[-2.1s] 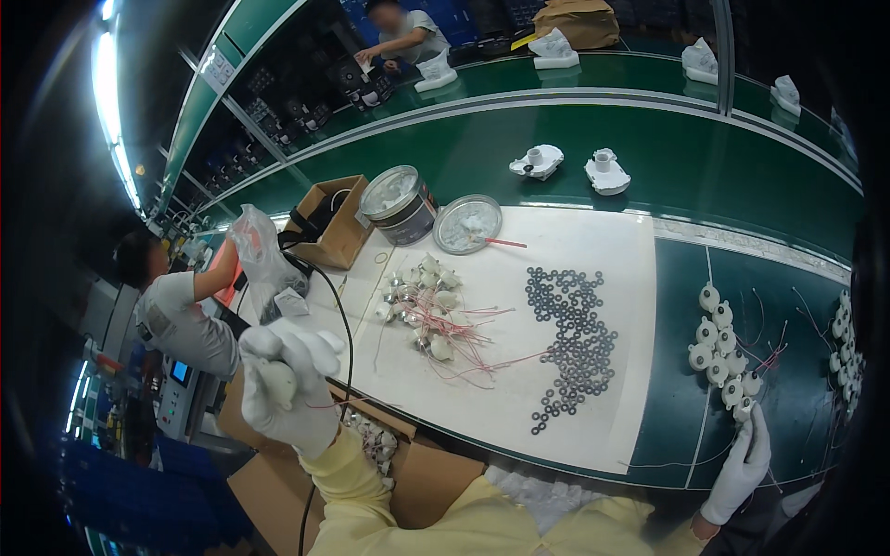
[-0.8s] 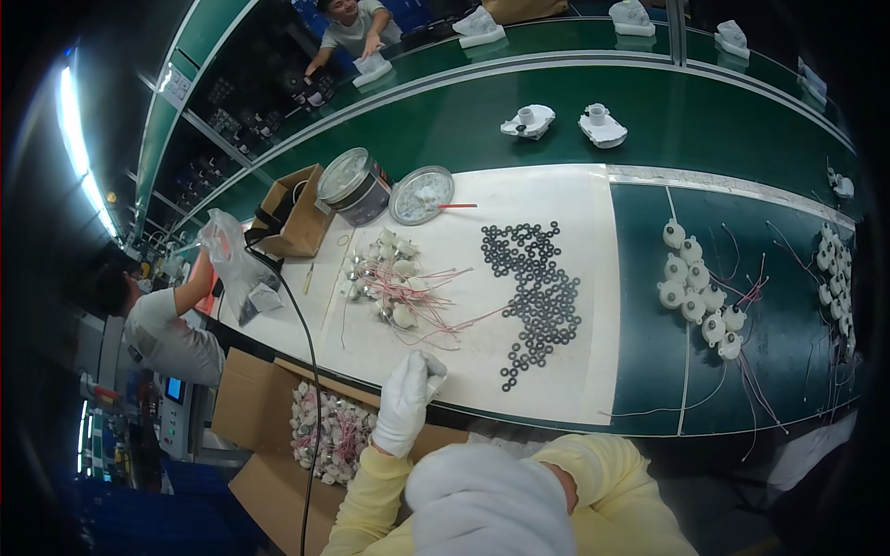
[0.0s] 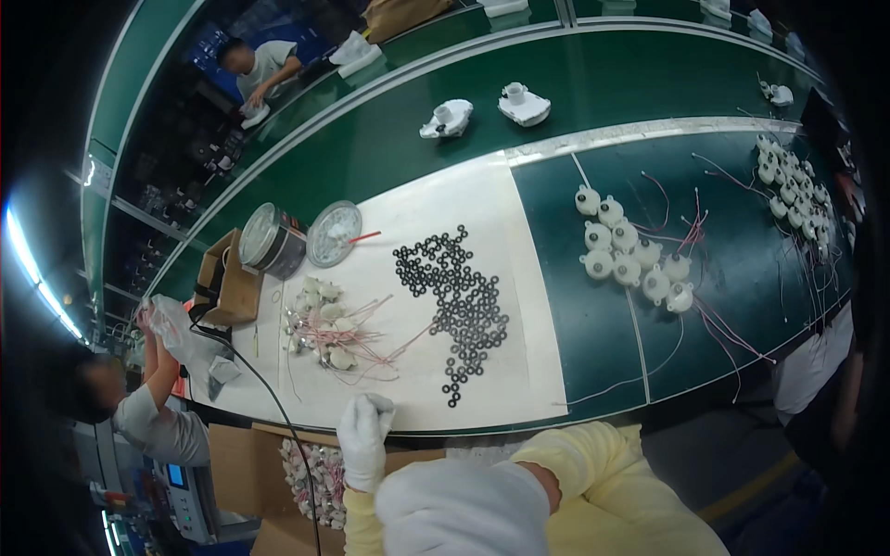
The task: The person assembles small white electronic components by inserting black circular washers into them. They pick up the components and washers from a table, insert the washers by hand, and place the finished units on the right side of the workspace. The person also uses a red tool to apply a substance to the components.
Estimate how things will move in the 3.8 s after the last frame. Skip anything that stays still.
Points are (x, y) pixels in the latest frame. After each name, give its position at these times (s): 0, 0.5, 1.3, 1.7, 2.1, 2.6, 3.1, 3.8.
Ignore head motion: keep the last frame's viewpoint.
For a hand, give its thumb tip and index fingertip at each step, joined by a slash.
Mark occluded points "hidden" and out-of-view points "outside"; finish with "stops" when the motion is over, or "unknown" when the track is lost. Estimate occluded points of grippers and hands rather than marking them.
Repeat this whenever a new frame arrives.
left hand: (361, 396)/(382, 406) (378, 394)/(394, 401) (403, 395)/(392, 390) (391, 391)/(386, 388) (390, 391)/(385, 388) (392, 391)/(383, 384) stops
right hand: outside (515, 526)/(498, 517) (562, 422)/(549, 430) (564, 422)/(544, 432) (563, 424)/(539, 433) (562, 426)/(536, 430) (562, 425)/(532, 428) (556, 422)/(527, 426)

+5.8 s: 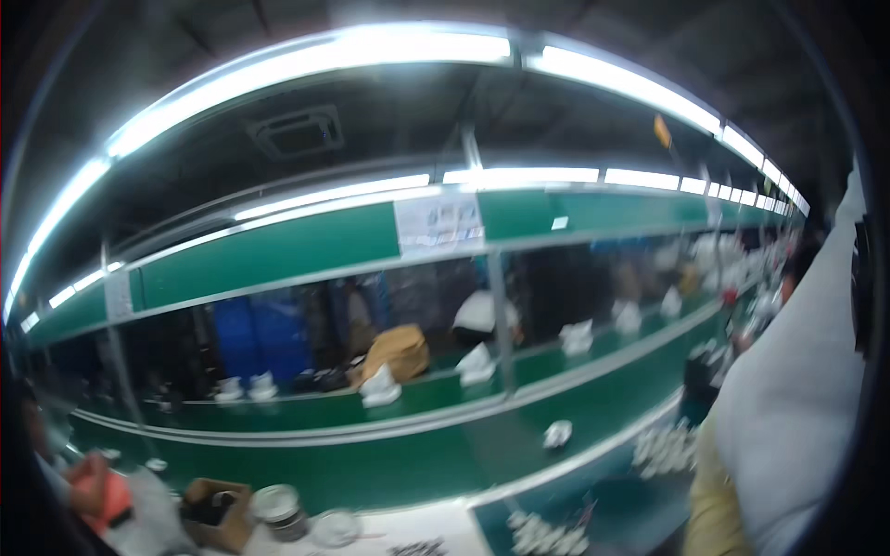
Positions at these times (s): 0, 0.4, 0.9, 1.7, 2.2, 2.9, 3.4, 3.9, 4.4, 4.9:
right hand: (767, 269)/(804, 231) (660, 270)/(697, 211) (570, 530)/(588, 459) outside outside outside outside stops

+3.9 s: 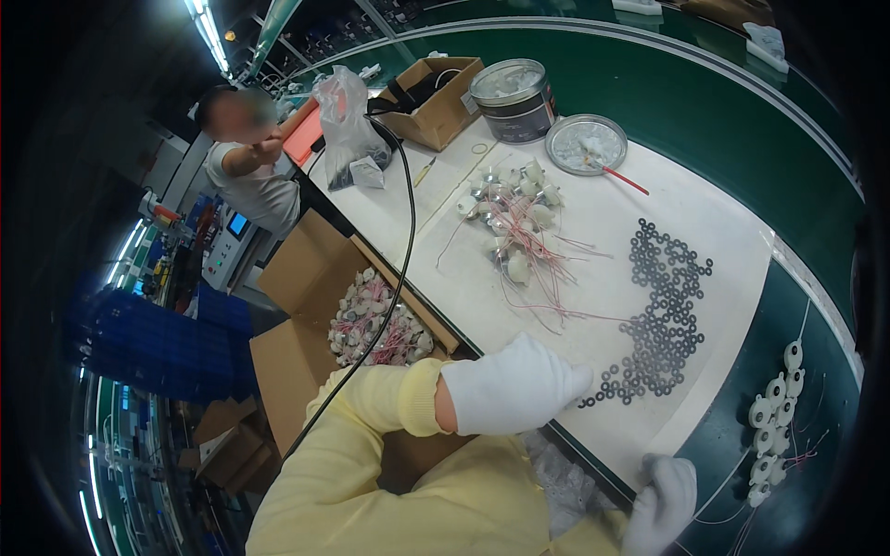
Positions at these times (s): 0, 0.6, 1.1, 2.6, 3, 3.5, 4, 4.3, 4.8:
white round motor with pink wires: hidden hidden hidden (656, 503) (760, 534) (794, 445) hidden hidden hidden
left hand: (554, 394)/(563, 378) (557, 399)/(577, 374) (560, 394)/(579, 373) (560, 413)/(596, 385) (470, 280)/(474, 257) (503, 293)/(506, 269) (528, 298)/(526, 280) (533, 301)/(531, 281) (537, 299)/(534, 279)
right hand: (641, 489)/(651, 459) (639, 492)/(648, 462) (637, 492)/(647, 463) (627, 499)/(672, 478) (738, 538)/(769, 513) (796, 446)/(798, 419) (813, 451)/(831, 408) (795, 424)/(804, 373) (548, 175)/(555, 160)

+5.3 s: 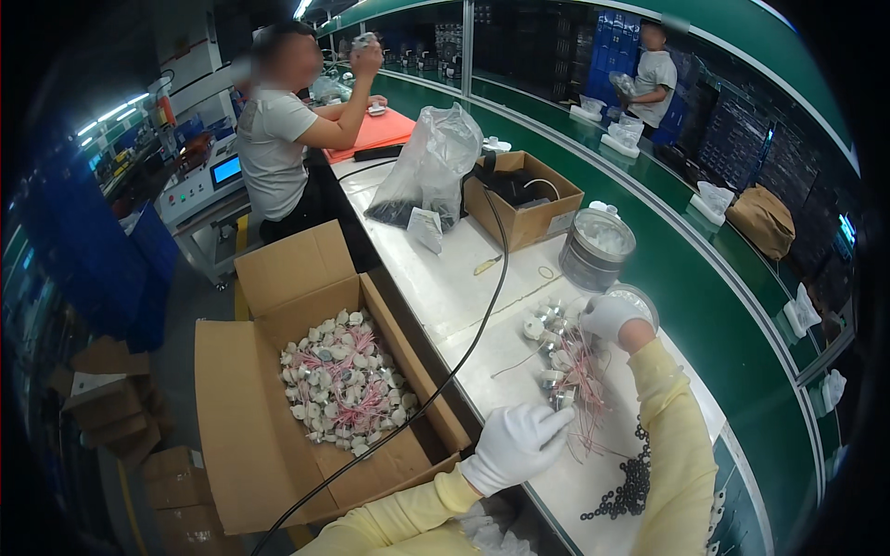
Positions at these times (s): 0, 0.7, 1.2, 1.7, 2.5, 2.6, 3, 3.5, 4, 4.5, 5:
white round motor with pink wires: (580, 314) (582, 317) (612, 262) (798, 280) (645, 517) (648, 518) (650, 521) (637, 523) (665, 498) stops
left hand: (561, 428)/(569, 414) (560, 426)/(569, 413) (559, 425)/(568, 413) (556, 420)/(562, 411) (552, 382)/(550, 358) (555, 385)/(556, 366) (562, 404)/(566, 386) (566, 403)/(573, 391) (554, 405)/(572, 390) (553, 401)/(573, 379) (556, 402)/(574, 379)
right hand: (583, 323)/(590, 317) (576, 323)/(581, 315) (602, 255)/(605, 243) (812, 260)/(778, 225) (640, 518)/(645, 500) (650, 515)/(658, 496) (705, 524)/(715, 506) (631, 530)/(647, 519) (671, 501)/(666, 496) (662, 504)/(659, 497) (663, 498)/(660, 490)

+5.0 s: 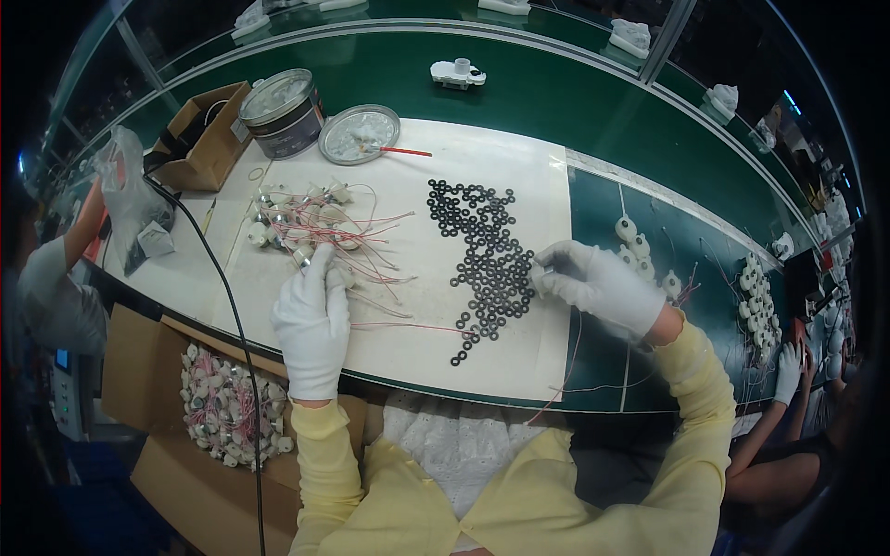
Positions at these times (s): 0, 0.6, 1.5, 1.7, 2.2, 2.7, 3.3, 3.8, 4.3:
white round motor with pink wires: (542, 274) (551, 283) (548, 294) (556, 288) (558, 286) (555, 287) (556, 294) (562, 300) (622, 316)
left hand: (333, 278)/(327, 244) (335, 276)/(328, 244) (351, 274)/(336, 247) (354, 273)/(337, 245) (354, 275)/(338, 244) (354, 274)/(337, 244) (354, 273)/(338, 246) (357, 278)/(338, 243) (358, 281)/(339, 243)
right hand: (546, 275)/(539, 268) (551, 289)/(555, 277) (549, 290)/(541, 287) (564, 288)/(552, 290) (559, 296)/(558, 293) (556, 294)/(559, 291) (548, 293)/(557, 287) (554, 313)/(555, 289) (608, 328)/(597, 303)

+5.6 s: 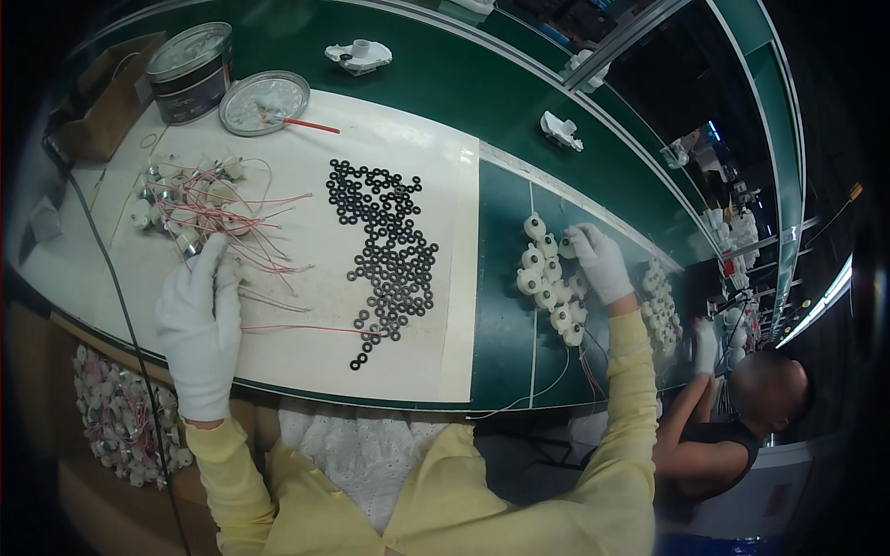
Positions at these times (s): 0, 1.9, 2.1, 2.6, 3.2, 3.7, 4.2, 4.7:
red-handled applicator brush: (306, 124) (306, 124) (306, 124) (262, 90) (285, 88) (288, 85) (292, 80) (289, 87)
left hand: (222, 275)/(218, 236) (242, 266)/(227, 233) stops
right hand: (576, 230)/(568, 231) (410, 134)/(414, 85) (339, 139)/(333, 91) (273, 62)/(285, 75) (300, 48)/(310, 76) (300, 49)/(310, 75) (315, 43)/(317, 73) (306, 50)/(313, 77)

